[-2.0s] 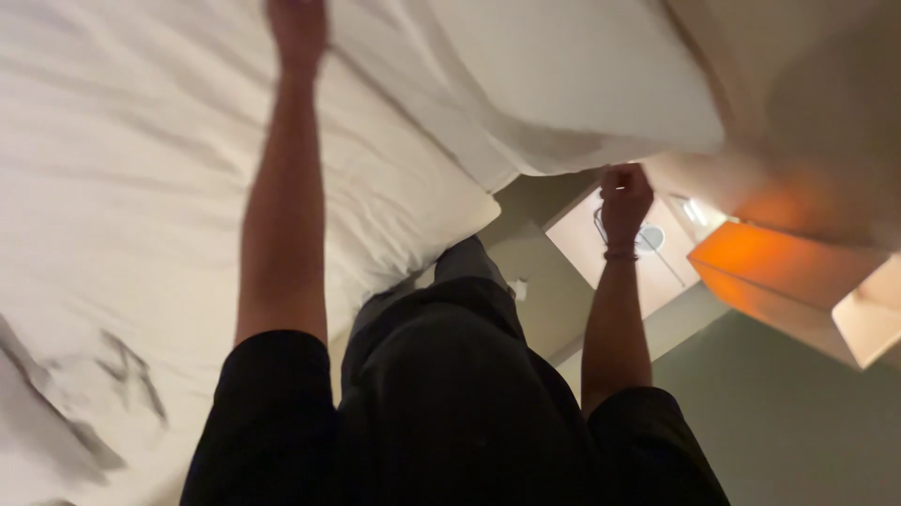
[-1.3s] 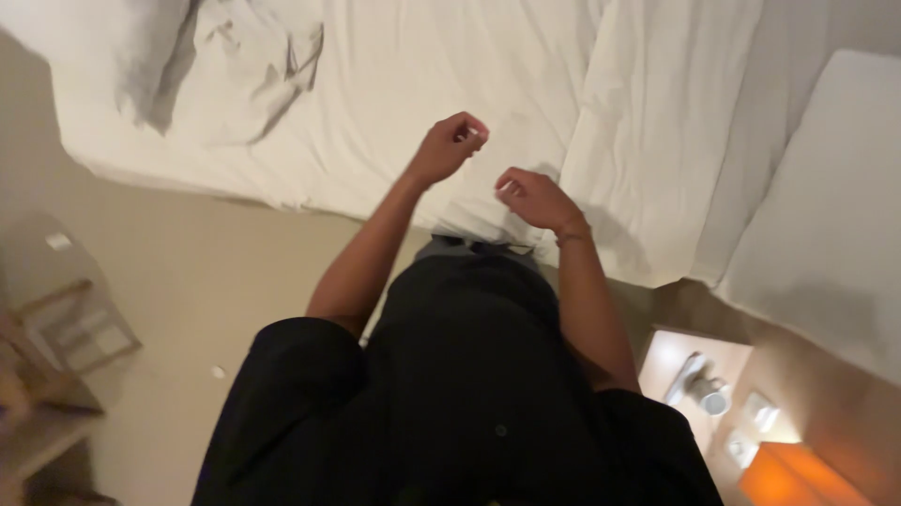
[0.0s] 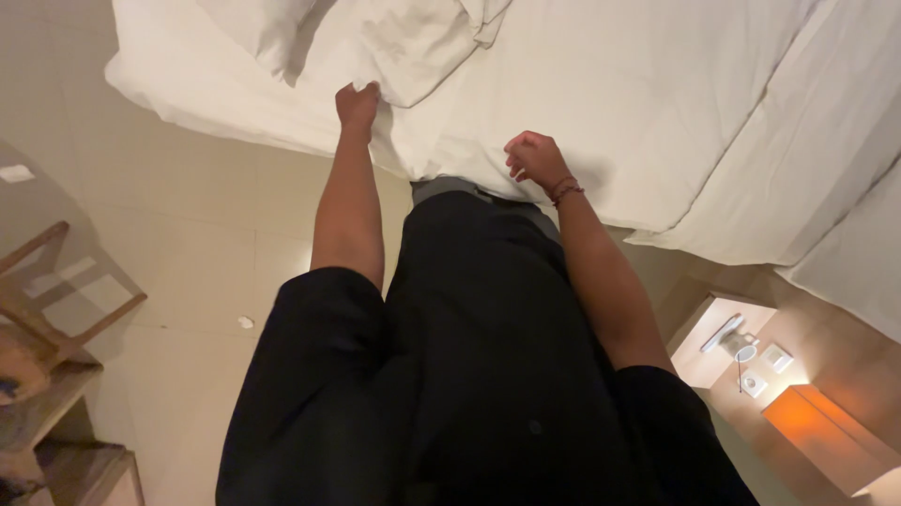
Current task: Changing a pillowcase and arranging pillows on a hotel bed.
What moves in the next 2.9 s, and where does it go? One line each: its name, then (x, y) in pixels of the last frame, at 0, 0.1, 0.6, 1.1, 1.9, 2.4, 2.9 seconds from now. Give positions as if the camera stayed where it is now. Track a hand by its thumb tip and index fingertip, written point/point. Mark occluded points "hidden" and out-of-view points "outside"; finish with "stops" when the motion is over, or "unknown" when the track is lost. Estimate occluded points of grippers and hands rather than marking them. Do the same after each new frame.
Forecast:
cream pillowcase: (422, 42) (432, 39) (584, 117) (597, 150) (682, 201) (777, 240) (719, 165)
left hand: (377, 81)/(364, 81) (394, 75)/(389, 77) (598, 101)/(621, 90) (576, 106)/(552, 75) (673, 135)/(642, 122) (815, 230)/(849, 199) (818, 161)/(823, 105)
right hand: (512, 147)/(506, 151) (516, 146)/(511, 151) (616, 114)/(599, 108) (657, 147)/(632, 128) (838, 193)/(828, 230) (863, 270)/(884, 242) outside/(899, 155)

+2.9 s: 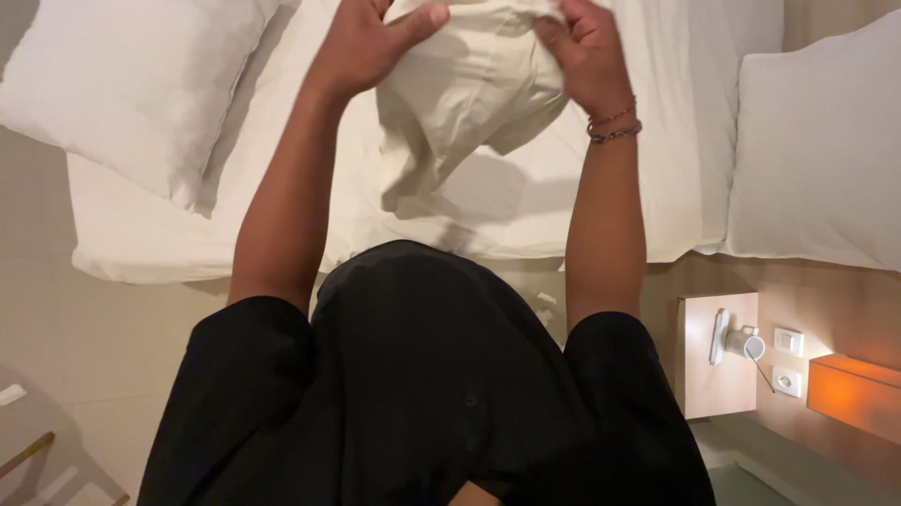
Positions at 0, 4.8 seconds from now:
cream pillowcase: (458, 91) outside
left hand: (442, 23)/(437, 0) outside
right hand: (536, 24)/(527, 18) outside

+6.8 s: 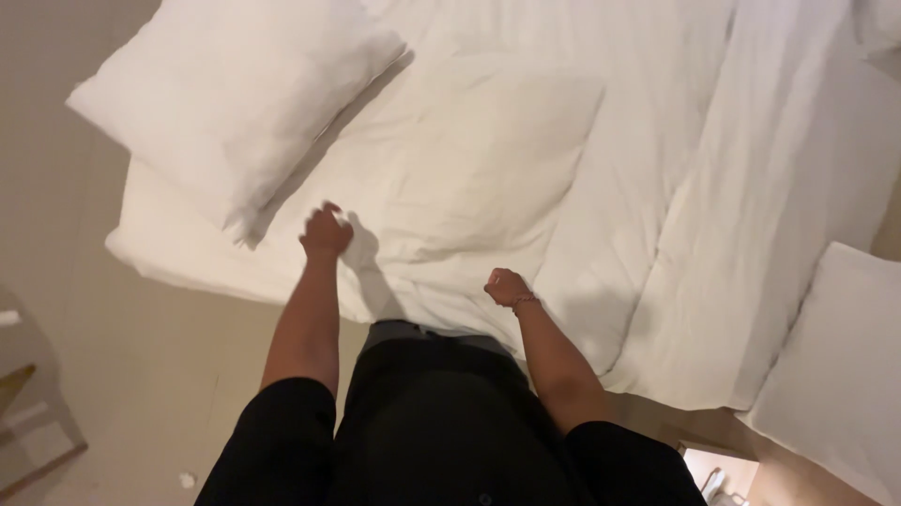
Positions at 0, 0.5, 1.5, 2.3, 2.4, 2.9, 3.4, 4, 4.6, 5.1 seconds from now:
cream pillowcase: (479, 162) (479, 162) (479, 162) (479, 162) (479, 162) (497, 210) (532, 229) (540, 238) (566, 233) hidden
bare white pillow: (232, 98) (236, 93) (436, 218) (603, 275) (603, 276) (600, 279) (592, 298) (616, 329) (608, 326) (609, 324)
left hand: (346, 224)/(335, 213) (250, 206)/(205, 197) (360, 208)/(379, 213) (533, 269)/(522, 258) (487, 275)/(488, 239) (430, 256)/(436, 248) (466, 254)/(463, 245) (489, 225)/(499, 220) (491, 207)/(508, 196) unknown
right hand: (489, 288)/(492, 290) (435, 276)/(440, 277) (491, 237)/(497, 212) (552, 273)/(615, 258) (549, 265)/(614, 252) (547, 258)/(611, 249) (573, 266)/(626, 257) (602, 342)/(653, 314) (583, 314)/(630, 301) (647, 355)/(640, 336)

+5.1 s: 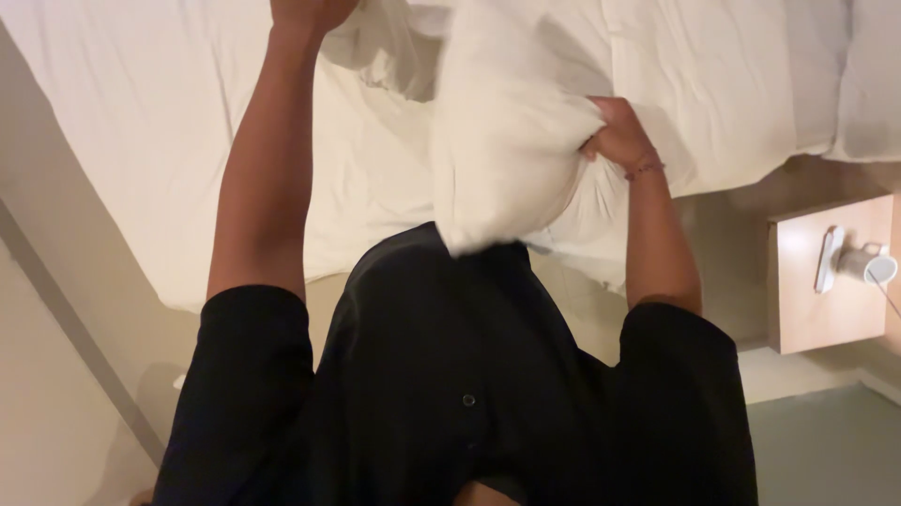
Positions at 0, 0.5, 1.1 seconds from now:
bare white pillow: (514, 126) (462, 148) (451, 139)
right hand: (580, 136)/(564, 119) (532, 128)/(514, 114) (528, 145)/(508, 121)

